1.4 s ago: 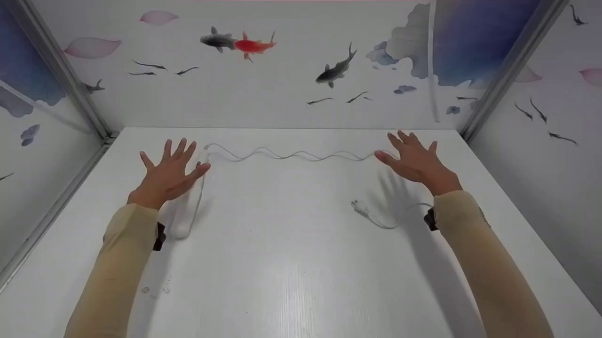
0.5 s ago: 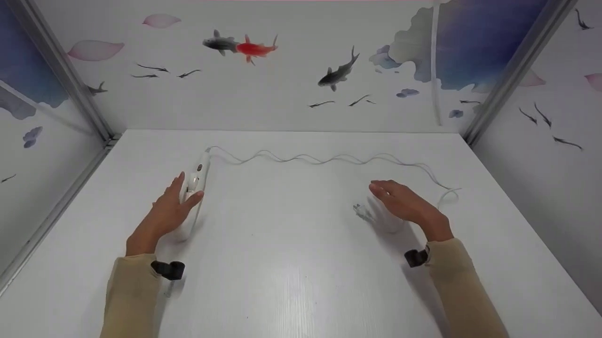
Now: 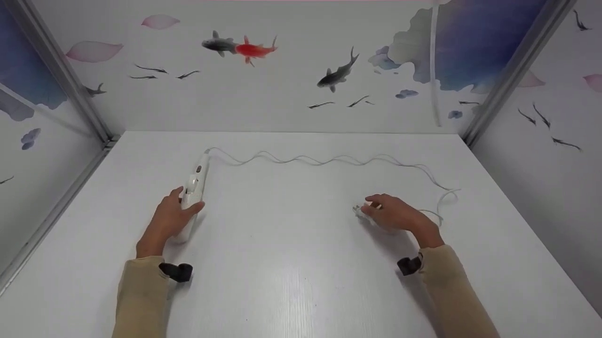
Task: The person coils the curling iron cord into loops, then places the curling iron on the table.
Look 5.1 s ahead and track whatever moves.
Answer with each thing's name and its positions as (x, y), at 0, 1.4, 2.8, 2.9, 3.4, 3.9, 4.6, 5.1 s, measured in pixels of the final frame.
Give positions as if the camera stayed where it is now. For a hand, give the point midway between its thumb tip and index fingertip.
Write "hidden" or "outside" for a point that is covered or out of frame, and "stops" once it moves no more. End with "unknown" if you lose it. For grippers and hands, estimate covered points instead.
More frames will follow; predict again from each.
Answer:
white curling iron with cord: (192, 196) (191, 197) (189, 183) (190, 182) (215, 174) (245, 173) (272, 173) (276, 178)
left hand: (198, 196) (194, 207) (193, 191) (197, 189) (221, 183) (249, 180) (276, 180) (279, 184)
right hand: (367, 205) (376, 212) (430, 195) (432, 194) (439, 199) (438, 200) (405, 177) (369, 175)

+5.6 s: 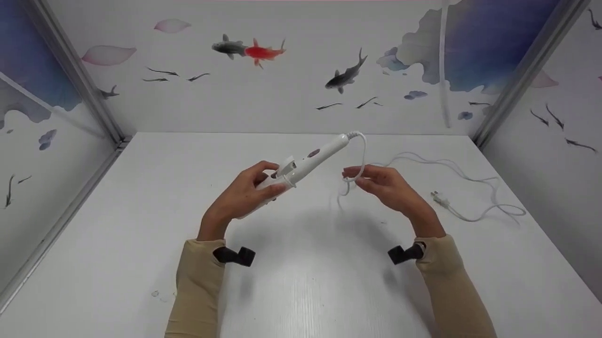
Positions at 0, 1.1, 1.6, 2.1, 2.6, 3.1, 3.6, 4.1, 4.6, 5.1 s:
white curling iron with cord: (285, 177) (306, 212) (303, 207) (293, 187) (299, 197) (305, 209) (295, 193) (290, 191) (296, 203) (301, 212)
left hand: (290, 180) (310, 212) (306, 208) (297, 185) (303, 197) (309, 213) (299, 196) (294, 192) (300, 206) (305, 219)
right hand: (354, 177) (352, 193) (357, 184) (356, 194) (355, 204) (357, 190) (352, 189) (347, 206) (358, 199) (355, 192)

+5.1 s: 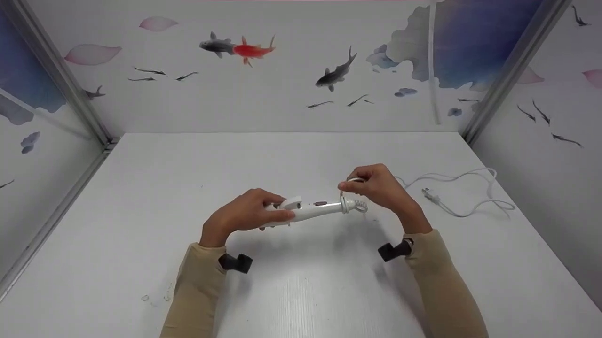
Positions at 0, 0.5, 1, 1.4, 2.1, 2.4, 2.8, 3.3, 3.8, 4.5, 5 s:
white curling iron with cord: (293, 211) (291, 203) (285, 190) (286, 189) (295, 210) (299, 213) (297, 207) (285, 187) (289, 195) (302, 212) (299, 204)
left hand: (296, 218) (292, 204) (288, 190) (290, 190) (297, 209) (300, 212) (298, 206) (288, 188) (292, 194) (304, 211) (300, 203)
right hand: (346, 190) (340, 188) (338, 198) (342, 199) (350, 194) (344, 195) (341, 194) (338, 201) (344, 204) (354, 193) (345, 187)

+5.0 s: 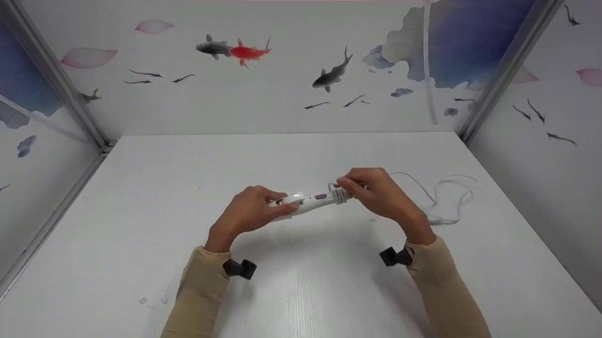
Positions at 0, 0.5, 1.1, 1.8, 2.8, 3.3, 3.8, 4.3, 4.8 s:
white curling iron with cord: (296, 205) (286, 188) (286, 190) (296, 201) (301, 206) (291, 192) (285, 186) (292, 193) (301, 210)
left hand: (297, 204) (287, 188) (291, 190) (299, 202) (302, 207) (293, 193) (289, 187) (298, 193) (304, 209)
right hand: (342, 188) (336, 192) (346, 200) (350, 191) (341, 186) (338, 183) (331, 197) (343, 202) (349, 192)

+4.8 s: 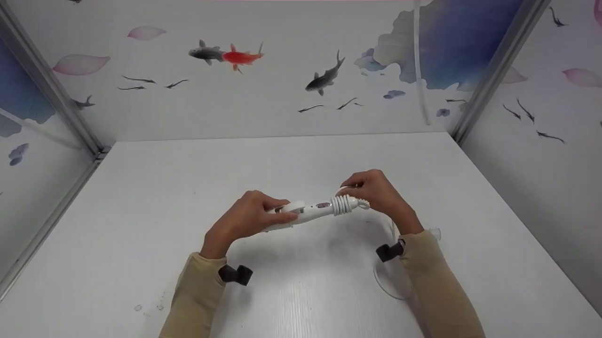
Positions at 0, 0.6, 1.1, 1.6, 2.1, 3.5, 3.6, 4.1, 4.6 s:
white curling iron with cord: (296, 213) (300, 212) (291, 199) (277, 185) (279, 188) (294, 211) (293, 208) (284, 191) (273, 182)
left hand: (299, 212) (301, 212) (292, 200) (278, 186) (285, 188) (295, 210) (293, 207) (285, 192) (275, 182)
right hand: (344, 194) (336, 191) (330, 187) (327, 191) (331, 201) (331, 191) (330, 190) (324, 184) (324, 195)

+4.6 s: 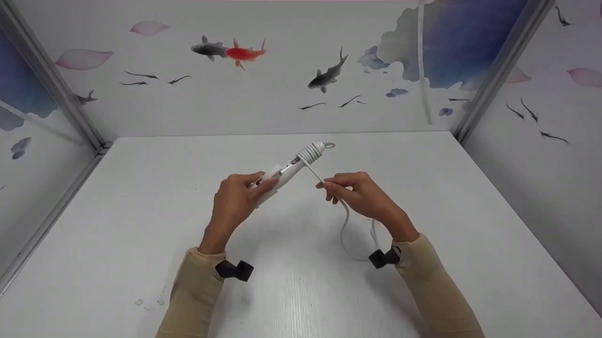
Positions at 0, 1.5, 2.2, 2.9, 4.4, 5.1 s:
white curling iron with cord: (275, 178) (287, 210) (292, 215) (287, 200) (272, 177) (282, 188)
left hand: (277, 179) (291, 210) (294, 215) (289, 200) (272, 177) (287, 189)
right hand: (325, 192) (335, 191) (326, 196) (320, 192) (318, 196) (321, 208)

